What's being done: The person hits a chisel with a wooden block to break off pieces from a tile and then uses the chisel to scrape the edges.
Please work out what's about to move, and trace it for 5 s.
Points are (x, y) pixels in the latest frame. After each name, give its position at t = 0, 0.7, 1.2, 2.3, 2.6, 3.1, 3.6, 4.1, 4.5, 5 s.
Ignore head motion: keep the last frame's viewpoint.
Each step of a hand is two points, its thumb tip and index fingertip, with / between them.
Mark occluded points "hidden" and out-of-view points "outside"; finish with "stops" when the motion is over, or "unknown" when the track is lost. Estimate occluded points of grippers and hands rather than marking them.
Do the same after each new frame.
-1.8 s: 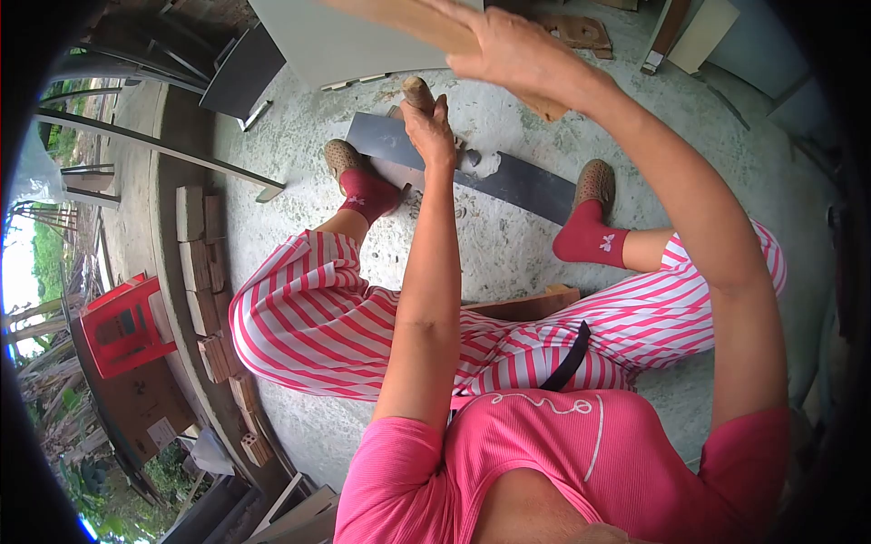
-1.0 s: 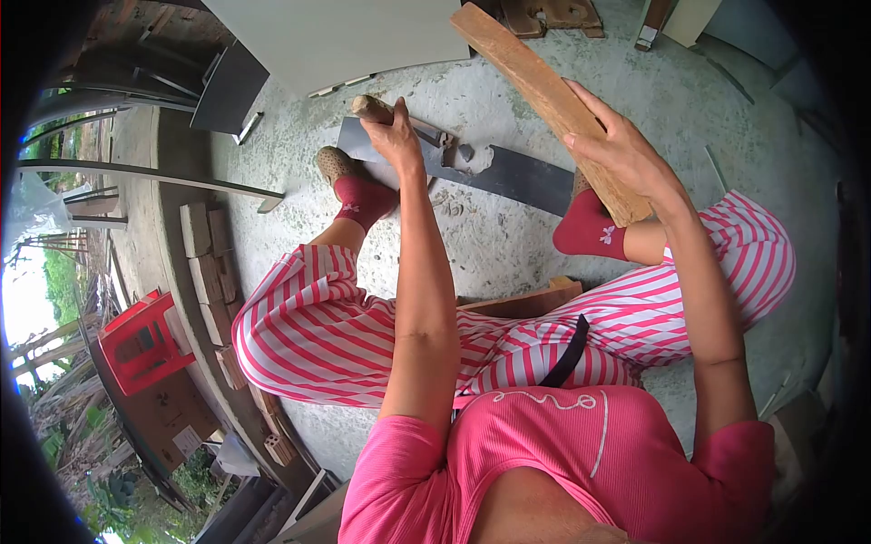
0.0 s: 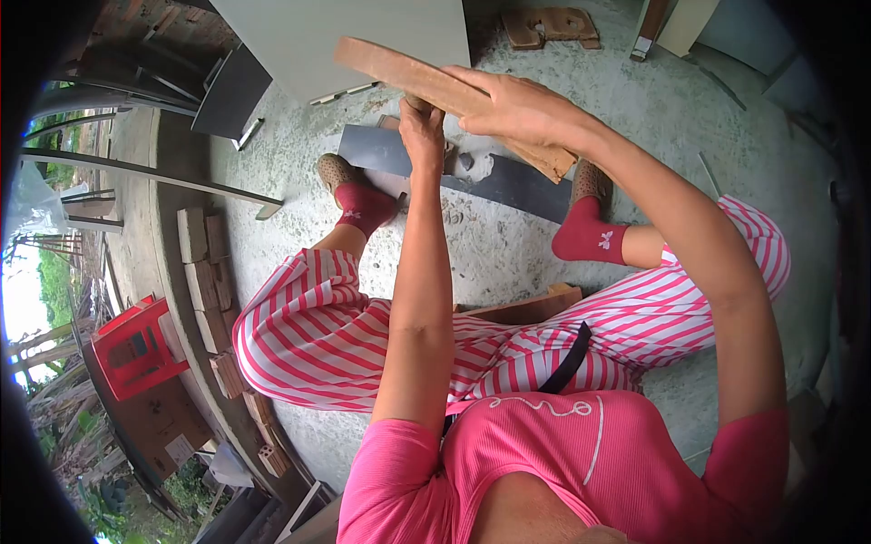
wooden block: (460, 101) (620, 114) (436, 149) (577, 129) (576, 122) (561, 130) (557, 131) (547, 138) (567, 154) (510, 181)
chisel with wooden handle: (423, 114) (412, 126) hidden (440, 164) (429, 173) (429, 172) (431, 170) (433, 170) (437, 159) (360, 251)
left hand: (443, 100)/(424, 93) (425, 112)/(405, 112) (426, 120)/(408, 114) (453, 155)/(444, 146) (447, 155)/(444, 150) (450, 157)/(448, 151) (451, 155)/(448, 151) (452, 155)/(448, 151) (454, 154)/(440, 147) (356, 226)/(351, 227)
right hand: (466, 128)/(453, 69) (569, 122)/(568, 38) (470, 165)/(430, 122) (575, 162)/(578, 120) (574, 163)/(579, 119) (560, 168)/(567, 122) (555, 174)/(558, 132) (543, 173)/(549, 137) (557, 182)/(580, 147) (503, 188)/(507, 162)

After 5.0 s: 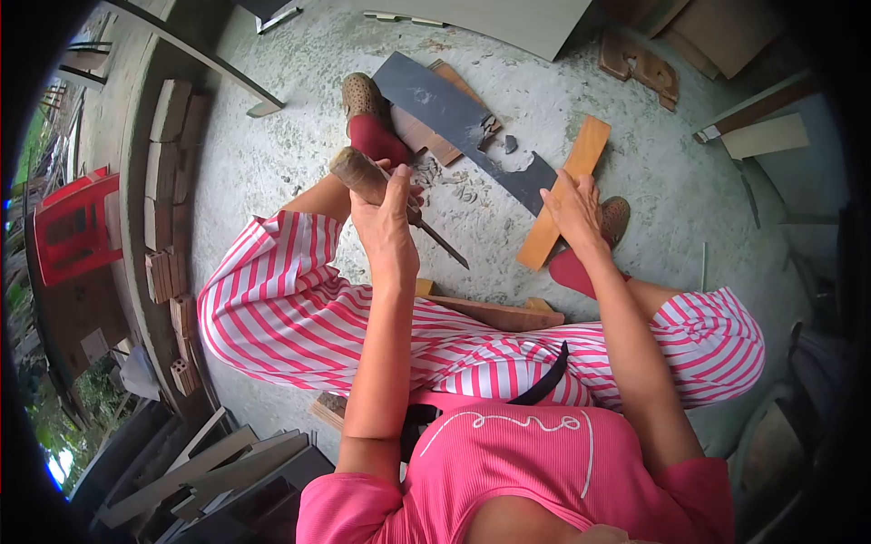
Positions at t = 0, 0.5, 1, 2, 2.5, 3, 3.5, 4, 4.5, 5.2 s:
chisel with wooden handle: (392, 201) (412, 199) (416, 199) (408, 202) (415, 116) (486, 89) (496, 90) (495, 81) (470, 87) (487, 80)
small dark tile fragment: (510, 143) (494, 139) (490, 149) hidden hidden hidden hidden hidden hidden hidden
left hand: (404, 173)/(387, 168) (409, 166)/(404, 165) (416, 168)/(411, 169) (402, 168)/(395, 170) (420, 88)/(404, 95) (508, 83)/(501, 77) (518, 89)/(510, 84) (516, 78)/(506, 82) (491, 80)/(475, 74) (506, 74)/(494, 67)
right hand: (541, 193)/(554, 169) (495, 136)/(499, 132) (495, 142)/(493, 148) (549, 152)/(553, 136) (541, 187)/(585, 198) (542, 201)/(583, 190) stops

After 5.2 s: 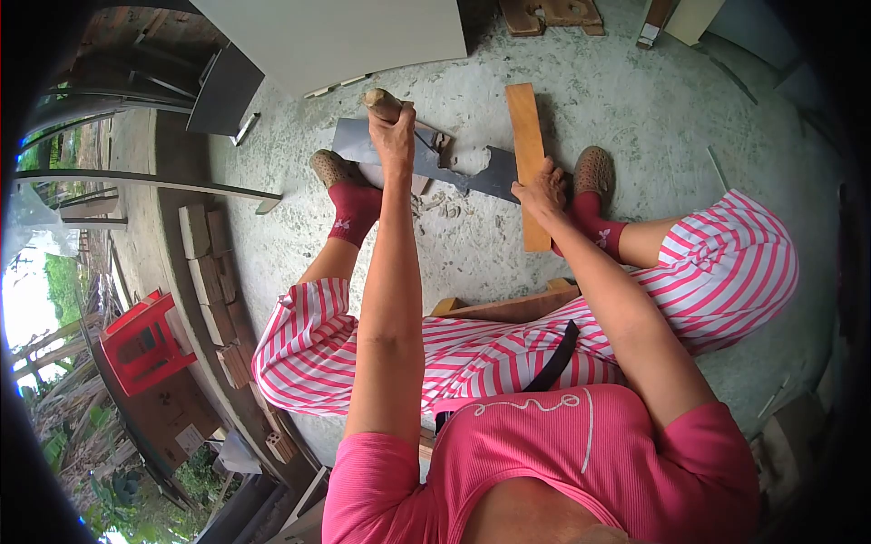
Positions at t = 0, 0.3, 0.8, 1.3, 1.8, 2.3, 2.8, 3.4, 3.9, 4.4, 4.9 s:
wooden block: (529, 166) (531, 166) (472, 161) (356, 167) (509, 212) (529, 206) (525, 206) (524, 208) (301, 225) (443, 169) (527, 186)
chisel with wooden handle: (396, 117) (392, 131) (380, 151) (383, 149) (360, 163) (380, 157) (361, 155) (373, 152) (389, 125) (384, 144) (374, 151)
left hand: (407, 103)/(397, 103) (401, 116)/(394, 116) (394, 136)/(387, 139) (404, 134)/(391, 126) (364, 148)/(355, 154) (389, 143)/(381, 149) (367, 140)/(356, 145) (380, 136)/(372, 142) (401, 112)/(395, 114) (395, 130)/(393, 128) (382, 140)/(379, 140)
right hand: (517, 186)/(547, 160) (519, 184)/(549, 159) (471, 169)/(491, 129) (386, 181)/(374, 112) (519, 196)/(524, 179) (533, 195)/(532, 181) (529, 190)/(532, 176) (527, 196)/(531, 177) (264, 212)/outside (462, 179)/(480, 110) (535, 185)/(549, 153)

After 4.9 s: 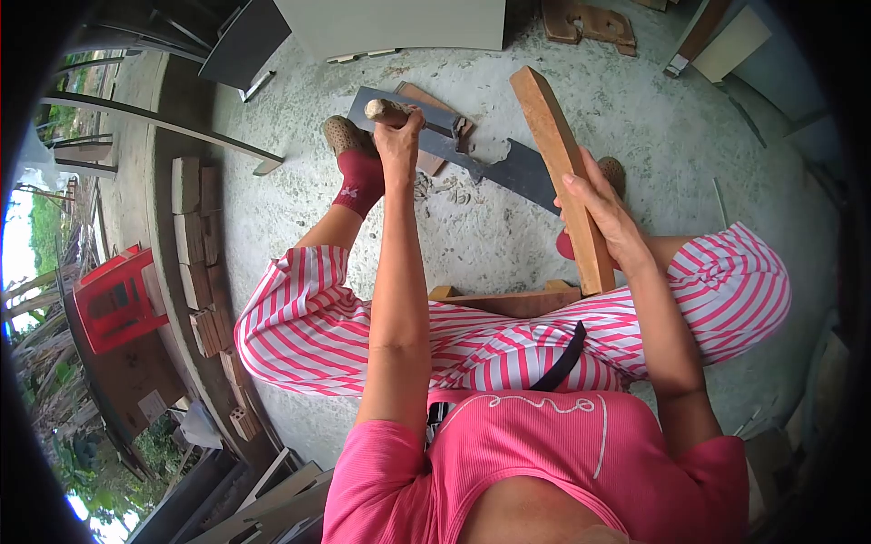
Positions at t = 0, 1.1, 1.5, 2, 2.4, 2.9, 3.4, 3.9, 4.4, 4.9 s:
wooden block: (566, 177) hidden hidden (535, 52) (460, 74) (541, 107) (529, 119) (502, 90) (449, 75) (598, 167)
chisel with wooden handle: (403, 120) (422, 101) (424, 102) (428, 96) (431, 100) (417, 100) (413, 101) (410, 97) (428, 100) (414, 86)
left hand: (415, 109)/(410, 111) (437, 93)/(427, 96) (438, 94)/(428, 97) (441, 88)/(425, 90) (444, 91)/(428, 92) (430, 89)/(416, 91) (424, 90)/(414, 94) (422, 87)/(414, 91) (443, 82)/(429, 78) (430, 81)/(415, 77)

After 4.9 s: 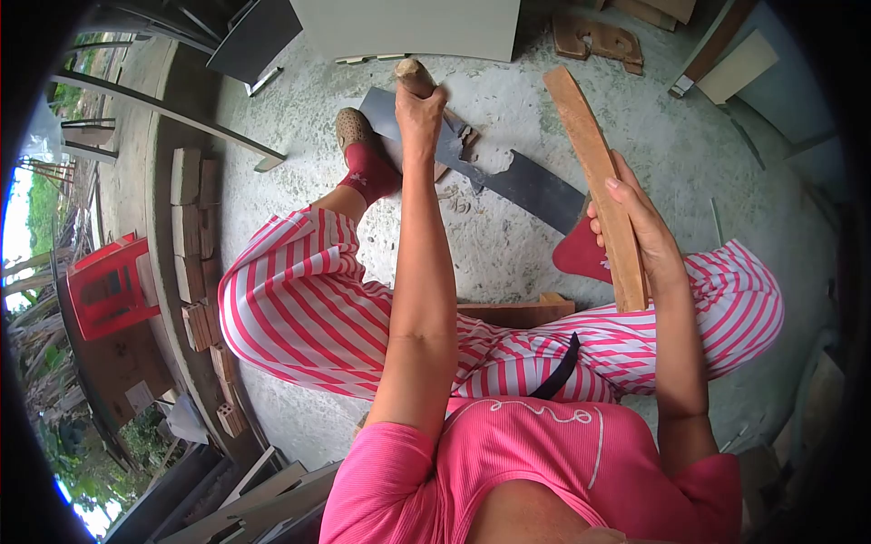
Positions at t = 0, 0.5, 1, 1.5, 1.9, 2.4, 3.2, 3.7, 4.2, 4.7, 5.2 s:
wooden block: (602, 184) (609, 184) (601, 177) (538, 131) (597, 186) (591, 186) (594, 188) (594, 152) (543, 98) (594, 154) (594, 172)
chisel with wooden handle: (425, 92) (447, 97) (467, 98) (477, 108) (420, 107) (409, 153) (462, 101) (466, 101) (469, 99) (415, 112) (395, 126)
left hand: (441, 89)/(426, 83) (463, 100)/(446, 85) (480, 103)/(465, 85) (495, 112)/(495, 91) (434, 97)/(421, 91) (407, 134)/(395, 139) (479, 99)/(469, 89) (482, 99)/(470, 95) (485, 103)/(474, 89) (427, 103)/(421, 100) (381, 108)/(374, 112)
right hand: (613, 180)/(606, 163) (622, 180)/(618, 161) (608, 178)/(619, 144) (530, 149)/(551, 87) (606, 186)/(610, 156) (597, 190)/(606, 159) (600, 187)/(607, 162) (607, 159)/(614, 126) (512, 102)/(533, 38) (600, 173)/(615, 125) (596, 181)/(615, 141)

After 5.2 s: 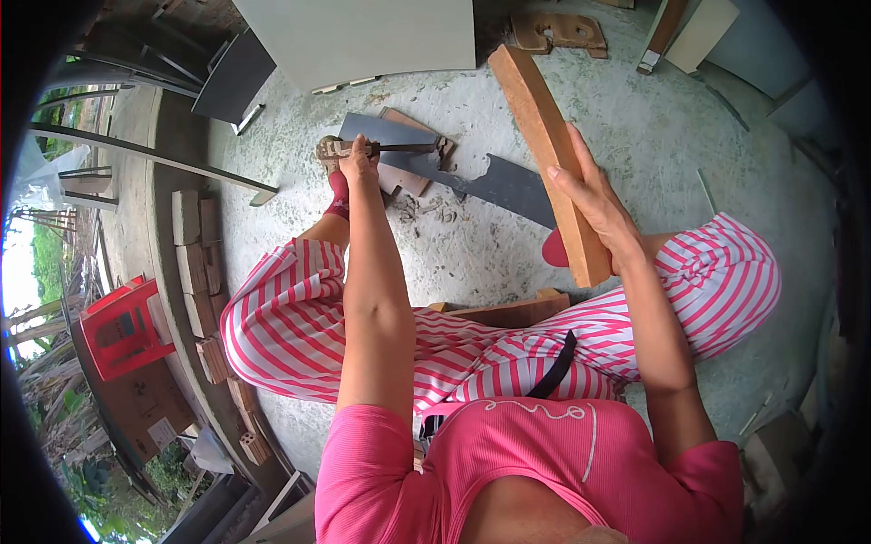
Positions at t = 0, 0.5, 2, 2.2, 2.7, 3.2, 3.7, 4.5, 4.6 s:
wooden block: (555, 163) (519, 162) (525, 166) (524, 164) (533, 159) (543, 154) (548, 153) hidden hidden
chisel with wooden handle: (373, 148) (371, 140) (373, 138) (374, 144) (414, 148) (423, 148) (414, 177) (384, 126) (390, 128)
left hand: (357, 133)/(351, 137) (363, 123)/(362, 130) (365, 120)/(364, 126) (367, 126)/(369, 132) (433, 145)/(416, 152) (438, 149)/(424, 154) (422, 159)/(420, 164) (391, 109)/(377, 112) (400, 108)/(382, 109)
right hand: (554, 172)/(576, 128) (516, 168)/(539, 135) stops

